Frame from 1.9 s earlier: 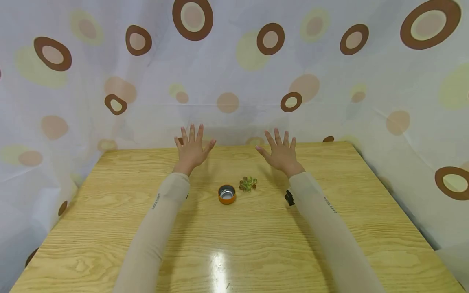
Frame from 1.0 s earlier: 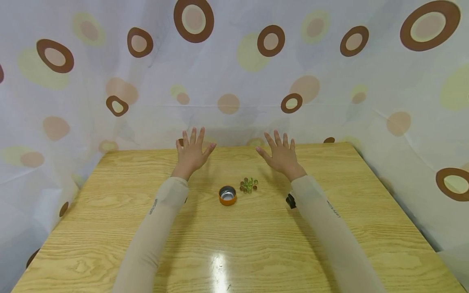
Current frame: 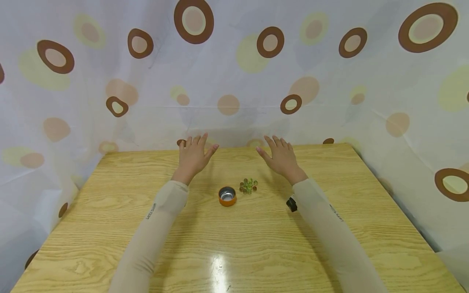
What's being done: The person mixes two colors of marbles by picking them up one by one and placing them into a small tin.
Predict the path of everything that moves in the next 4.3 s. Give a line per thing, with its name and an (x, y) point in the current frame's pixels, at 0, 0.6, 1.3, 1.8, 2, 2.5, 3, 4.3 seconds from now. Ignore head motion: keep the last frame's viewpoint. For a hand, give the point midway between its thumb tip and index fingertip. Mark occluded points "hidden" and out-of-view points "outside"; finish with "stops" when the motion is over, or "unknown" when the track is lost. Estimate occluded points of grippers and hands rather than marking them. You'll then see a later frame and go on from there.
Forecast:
left hand: (219, 140) (220, 145) (223, 152) (226, 157) (228, 159) (233, 166) (235, 182) (233, 193)
right hand: (265, 143) (267, 144) (265, 146) (263, 149) (262, 152) (263, 154) (264, 156) (260, 160)

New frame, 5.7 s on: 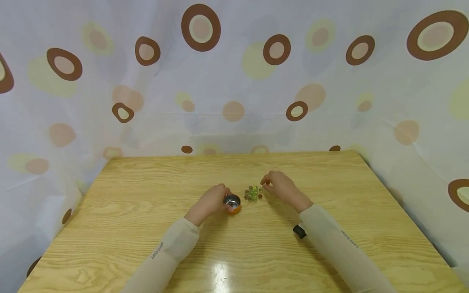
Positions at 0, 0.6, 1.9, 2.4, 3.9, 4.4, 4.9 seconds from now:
greenish glass marble: (261, 190) (261, 190) (265, 190) (264, 186) (239, 197) hidden hidden
right hand: (267, 184) (264, 187) (270, 189) (267, 185) (244, 197) (243, 196) (252, 187)

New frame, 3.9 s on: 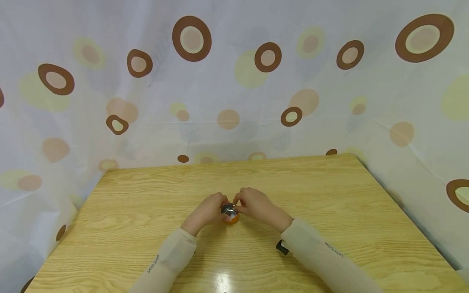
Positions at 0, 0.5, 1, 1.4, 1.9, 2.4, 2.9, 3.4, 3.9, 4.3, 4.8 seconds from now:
amber glass marble: (258, 203) (258, 203) (258, 203) (258, 203) (258, 203) (258, 203) (258, 203) (259, 203) (253, 198) (243, 201) (235, 206)
right hand: (240, 205) (239, 203) (249, 194) (255, 192) (261, 197) (261, 202) (262, 202) (263, 202) (256, 198) (248, 200) (240, 205)

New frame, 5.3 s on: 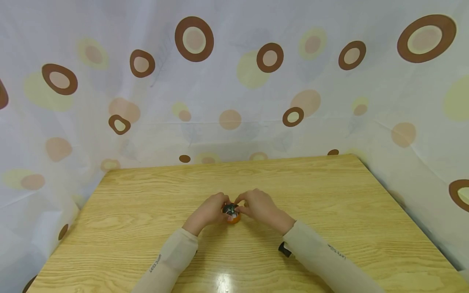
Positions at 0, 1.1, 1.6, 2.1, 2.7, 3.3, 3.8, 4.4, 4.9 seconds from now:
green-yellow glass marble: (255, 196) (255, 196) (255, 196) (255, 196) (255, 193) (257, 192) (257, 192) (241, 200) (234, 208)
right hand: (241, 204) (258, 189) (261, 189) (260, 190) (259, 191) (261, 192) (260, 191) (245, 199) (237, 207)

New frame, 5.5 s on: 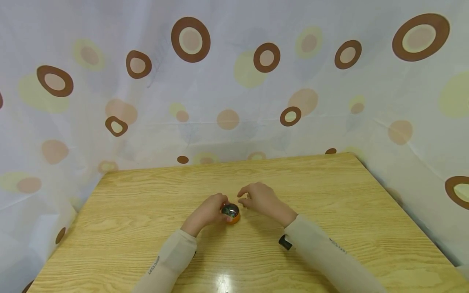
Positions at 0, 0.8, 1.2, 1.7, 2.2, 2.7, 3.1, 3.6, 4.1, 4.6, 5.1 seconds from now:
amber glass marble: (249, 195) (249, 195) (249, 195) (249, 195) (250, 194) (250, 194) (250, 193) (242, 196) (233, 205) hidden hidden
right hand: (243, 197) (253, 191) (254, 191) (253, 192) (253, 192) (254, 193) (254, 192) (246, 195) (238, 204) (237, 203) (246, 194)

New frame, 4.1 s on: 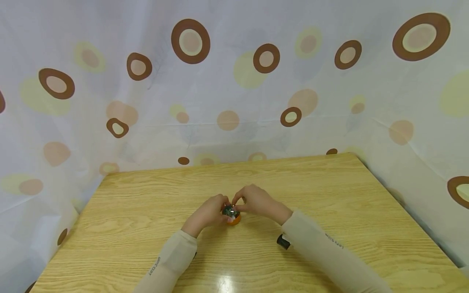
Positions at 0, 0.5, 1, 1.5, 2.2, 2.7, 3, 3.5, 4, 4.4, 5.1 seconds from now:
greenish glass marble: (254, 200) (254, 200) (254, 200) (254, 200) (254, 200) (254, 198) (256, 198) (261, 197) (261, 197) (253, 196) (234, 208)
right hand: (239, 205) (237, 204) (247, 195) (256, 192) (258, 196) (258, 197) (260, 196) (264, 196) (264, 195) (256, 195) (239, 205)

